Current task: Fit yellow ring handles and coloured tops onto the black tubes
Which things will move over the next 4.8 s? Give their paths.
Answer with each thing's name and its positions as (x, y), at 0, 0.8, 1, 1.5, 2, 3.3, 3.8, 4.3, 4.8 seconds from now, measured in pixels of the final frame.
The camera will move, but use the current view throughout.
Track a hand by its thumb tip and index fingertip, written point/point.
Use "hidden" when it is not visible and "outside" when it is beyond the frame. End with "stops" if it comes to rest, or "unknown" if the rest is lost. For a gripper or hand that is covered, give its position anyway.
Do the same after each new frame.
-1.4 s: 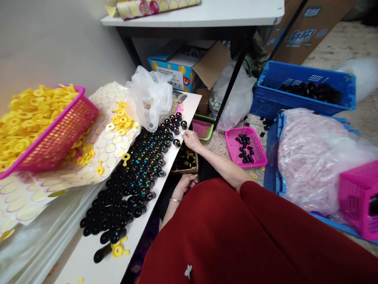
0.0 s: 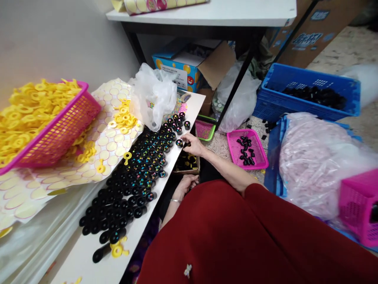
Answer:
black tube with pink-decorated top: (180, 143) (185, 131) stops
right hand: (183, 146)/(179, 140) (185, 135)/(185, 134) (181, 139)/(180, 141) (179, 140)/(178, 141) (172, 135)/(171, 136) (181, 115)/(179, 118) (186, 112)/(184, 114) (181, 136)/(181, 139) (179, 142)/(177, 144)

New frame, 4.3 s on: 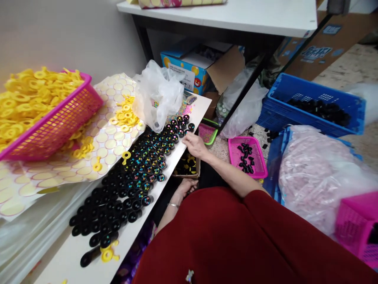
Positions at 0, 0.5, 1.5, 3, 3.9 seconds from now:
right hand: (184, 139)/(184, 142) (181, 145)/(179, 147) (179, 146)/(178, 148) (171, 142)/(171, 147) (191, 110)/(189, 110)

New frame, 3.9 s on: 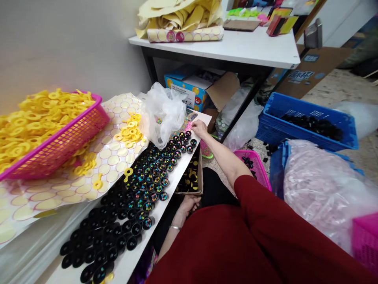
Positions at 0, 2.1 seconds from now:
right hand: (193, 126)/(191, 126) (181, 137)/(181, 140)

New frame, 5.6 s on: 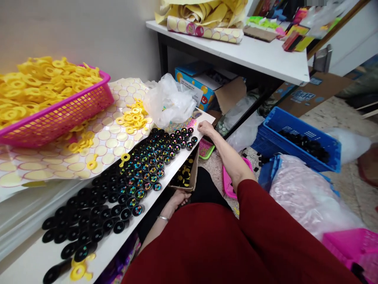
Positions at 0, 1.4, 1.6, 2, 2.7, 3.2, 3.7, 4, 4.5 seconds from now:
right hand: (199, 129)/(197, 129) (167, 141)/(167, 142) (167, 141)/(166, 143) (197, 121)/(193, 121) (197, 123)/(196, 126) (175, 166)/(175, 170) (172, 166)/(171, 169) (173, 170)/(171, 173) (159, 186)/(159, 190)

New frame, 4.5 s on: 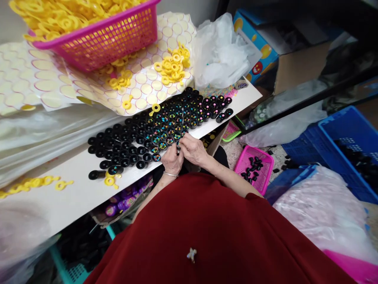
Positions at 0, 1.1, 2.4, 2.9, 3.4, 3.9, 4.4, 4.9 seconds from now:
right hand: (181, 143)/(179, 147) (183, 142)/(181, 148) (239, 100)/(234, 102) (195, 135)/(193, 137) (194, 133)/(193, 137) (196, 131)/(195, 134) (197, 121)/(195, 124) (195, 121)/(193, 124)

